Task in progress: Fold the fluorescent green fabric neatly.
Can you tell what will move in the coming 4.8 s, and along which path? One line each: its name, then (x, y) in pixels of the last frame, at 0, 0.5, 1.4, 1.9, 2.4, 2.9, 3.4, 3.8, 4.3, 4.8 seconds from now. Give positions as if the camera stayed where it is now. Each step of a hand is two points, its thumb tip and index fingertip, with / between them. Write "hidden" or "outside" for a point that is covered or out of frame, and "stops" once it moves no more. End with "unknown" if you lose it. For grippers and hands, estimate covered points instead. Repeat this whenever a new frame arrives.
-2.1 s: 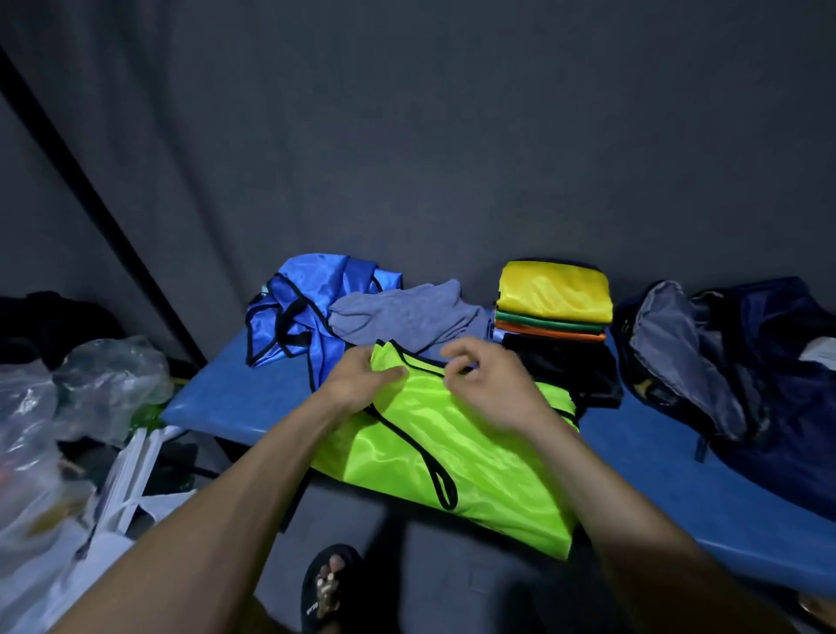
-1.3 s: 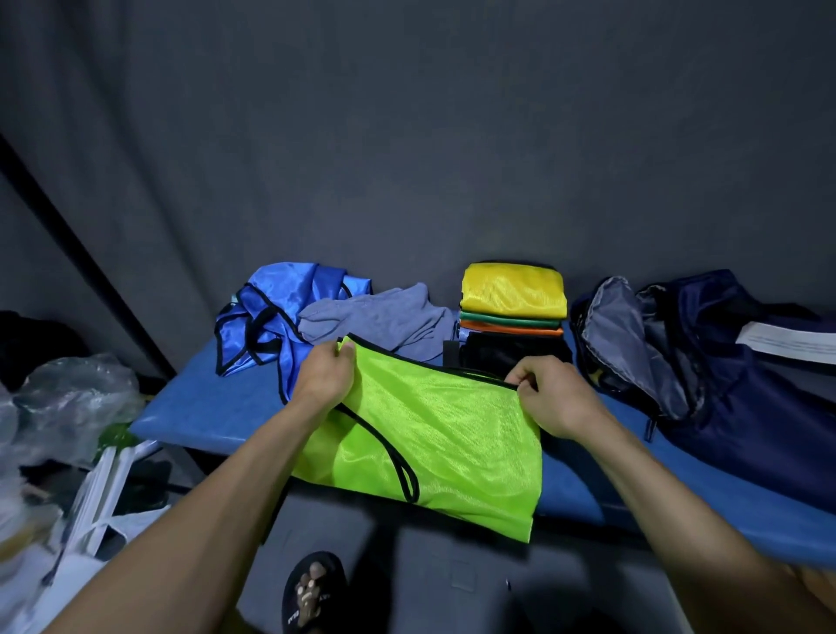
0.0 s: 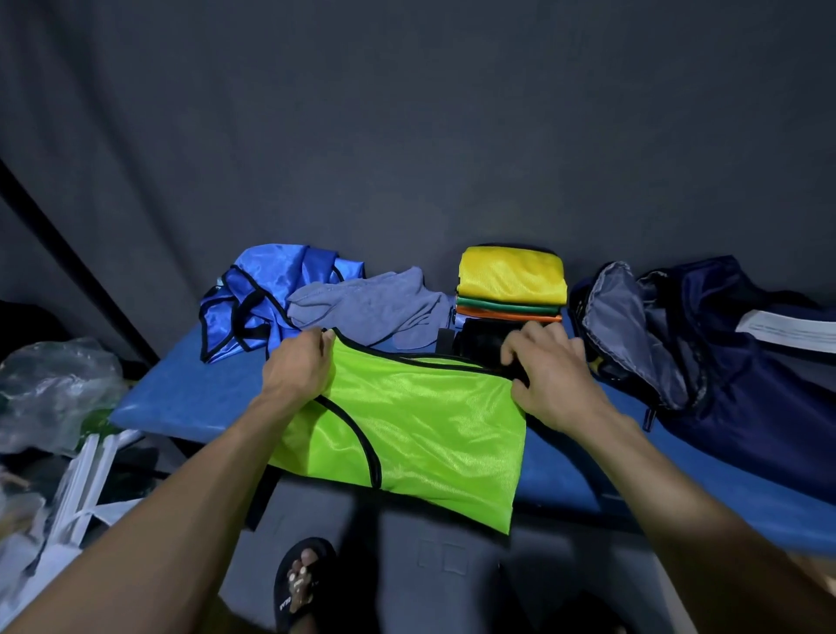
fluorescent green vest with black trim: (410, 426) (409, 426) (407, 424) (404, 417) (397, 430) (400, 431) (401, 430) (400, 431) (406, 433) (432, 436)
left hand: (330, 328)/(317, 353) (327, 327)/(317, 355) (321, 324)/(309, 356) (312, 312)/(302, 344) (349, 350)/(332, 372) (378, 424)/(353, 431) (372, 422)/(354, 430) (373, 423)/(354, 428) (349, 412)/(344, 412) (434, 404)/(428, 369)
right hand: (522, 380)/(508, 363) (523, 390)/(516, 386) (497, 358)/(492, 348) (511, 330)/(516, 335) (489, 462)/(519, 460) (477, 518)/(492, 513) (493, 549)/(493, 519) (507, 518)/(512, 508) (511, 413)/(536, 437) (519, 380)/(554, 407)

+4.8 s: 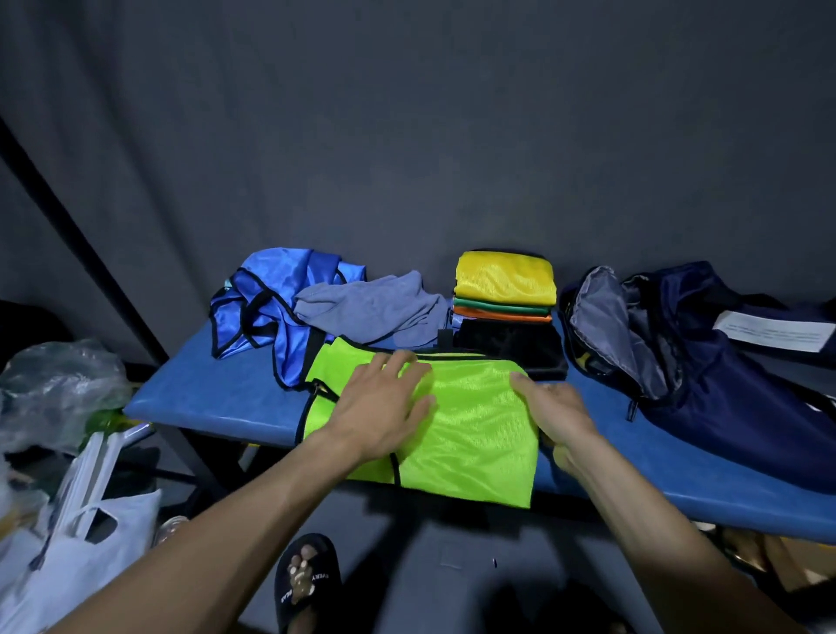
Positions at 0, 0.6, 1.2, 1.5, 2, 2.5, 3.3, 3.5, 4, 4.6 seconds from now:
fluorescent green vest with black trim: (431, 425) (422, 418) (391, 405) (399, 403) (403, 403) (408, 405) (422, 405) (418, 409) (418, 408) (385, 414)
left hand: (434, 394)/(427, 363) (443, 409)/(436, 366) (319, 349)/(305, 360) (341, 343)/(330, 347) (322, 321)/(314, 350) (339, 299)/(337, 311) (375, 307)/(381, 321) (344, 334)/(336, 350) (343, 351)/(317, 348) (388, 381)/(386, 373)
right hand: (512, 373)/(544, 397) (469, 363)/(465, 355) (453, 342)/(444, 337) (464, 345)/(455, 345) (468, 349)/(463, 354) (475, 353)/(467, 353) (499, 369)/(507, 376) (497, 370)/(506, 379) (506, 368)/(516, 373) (392, 342)/(390, 320)

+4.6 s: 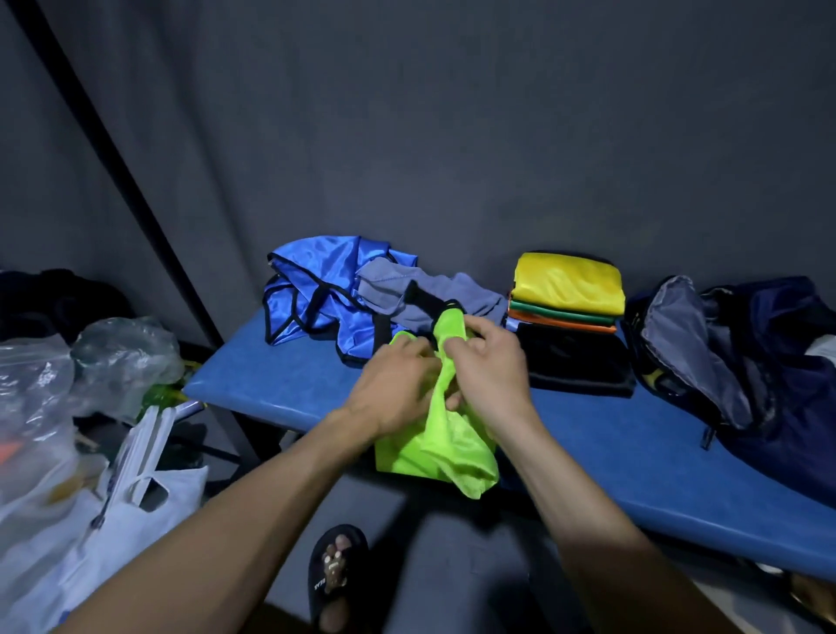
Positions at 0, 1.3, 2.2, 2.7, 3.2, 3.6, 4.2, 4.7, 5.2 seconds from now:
fluorescent green vest with black trim: (439, 418) (429, 414) (477, 376) (473, 404) (455, 351) (440, 370) (445, 374) (449, 367) (451, 367)
left hand: (443, 384)/(439, 375) (402, 344)/(383, 333) (458, 420)/(446, 296) (442, 298)/(459, 318) (425, 293)/(437, 300) (406, 326)/(415, 326) (414, 322)/(400, 324) (493, 411)/(499, 390) (463, 417)/(470, 411)
right hand: (452, 344)/(450, 320) (473, 497)/(466, 472) (494, 312)/(501, 311) (508, 341)/(485, 338) (508, 307)/(468, 318) (477, 420)/(482, 386) (495, 414)/(500, 395) (498, 502)/(499, 461) (505, 467)/(504, 462)

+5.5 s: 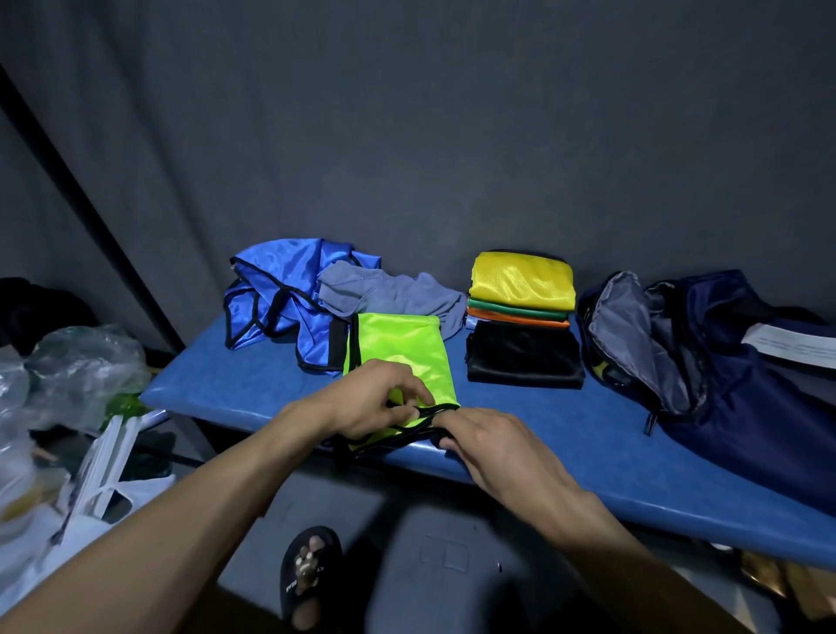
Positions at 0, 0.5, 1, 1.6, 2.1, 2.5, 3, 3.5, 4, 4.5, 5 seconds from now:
fluorescent green vest with black trim: (402, 365) (396, 367) (395, 363) (393, 379) stops
left hand: (418, 412)/(434, 400) (414, 419)/(430, 414) (403, 417)/(393, 422) (357, 371)/(367, 375) (356, 488)/(327, 437) (338, 453)/(328, 455) (335, 467)/(336, 462) (381, 439)/(371, 435) (376, 388)/(350, 400) (368, 390)/(355, 388) (368, 429)/(369, 387)
right hand: (445, 441)/(442, 434) (447, 418)/(440, 418) (432, 404)/(436, 397) (425, 393)/(431, 408) (394, 445)/(406, 415) (386, 415)/(408, 423) (376, 408)/(393, 400) (373, 425)/(381, 396) (411, 444)/(404, 388) (426, 418)/(413, 395) (441, 423)/(415, 394)

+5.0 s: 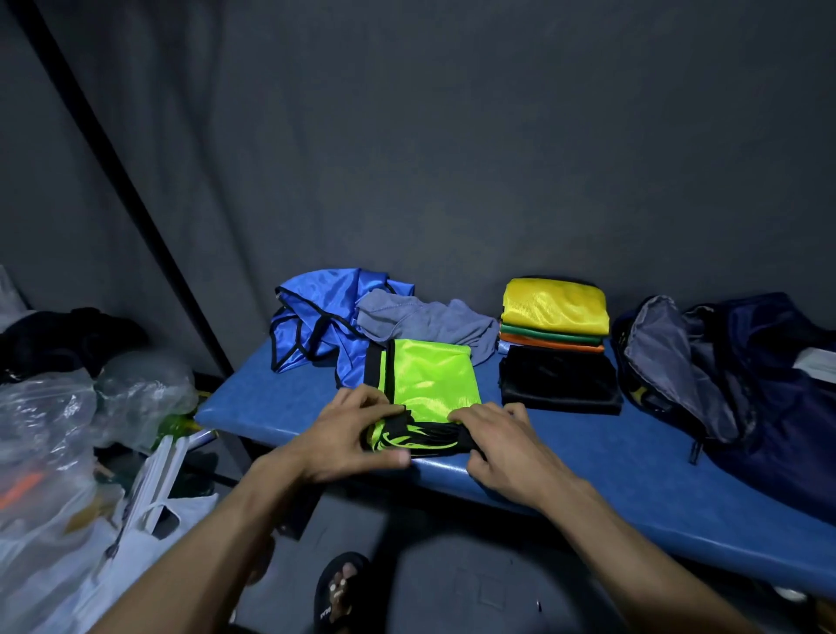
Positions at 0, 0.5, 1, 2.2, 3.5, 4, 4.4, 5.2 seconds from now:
fluorescent green vest with black trim: (428, 396) (458, 440) (450, 426) (450, 416) (433, 429) (435, 431) (433, 431) (438, 422)
left hand: (406, 450)/(405, 410) (434, 451)/(414, 462) (436, 390)/(404, 422) (431, 378)/(415, 393) (394, 397)/(404, 399) (404, 406)/(406, 411) (401, 404)/(410, 404) (407, 389)/(415, 387)
right hand: (477, 447)/(450, 417) (494, 436)/(488, 437) (487, 398)/(485, 405) (489, 377)/(487, 390) (434, 392)/(444, 394) (441, 402)/(431, 390) (440, 404)/(431, 396) (443, 400)/(425, 385)

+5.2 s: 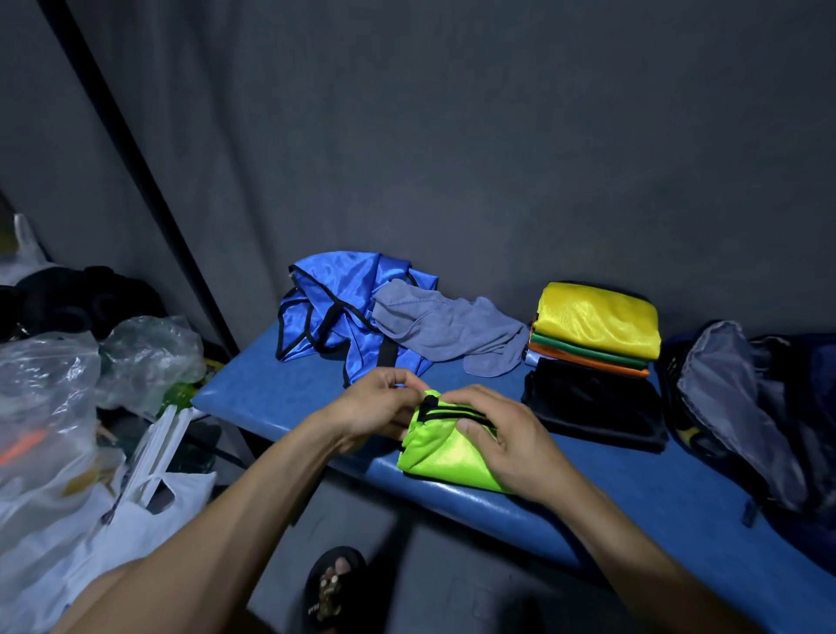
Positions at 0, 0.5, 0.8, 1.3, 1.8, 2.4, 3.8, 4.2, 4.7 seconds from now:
fluorescent green vest with black trim: (452, 443) (453, 439) (447, 442) (450, 436) (447, 428) (443, 416) (523, 379) (564, 412) (608, 386)
left hand: (420, 399)/(430, 399) (423, 394)/(431, 395) (467, 418)/(467, 379) (449, 403)/(444, 400) (424, 387)/(417, 398) (415, 378)/(411, 393) (487, 328)/(473, 348) (541, 357)/(538, 372) (581, 340)/(573, 353)
right hand: (460, 419)/(442, 401) (463, 411)/(447, 399) (466, 418)/(440, 396) (464, 411)/(465, 399) (497, 415)/(493, 404) (498, 391)/(492, 395) (578, 348)/(590, 364) (603, 387)/(592, 395) (668, 358)/(664, 359)

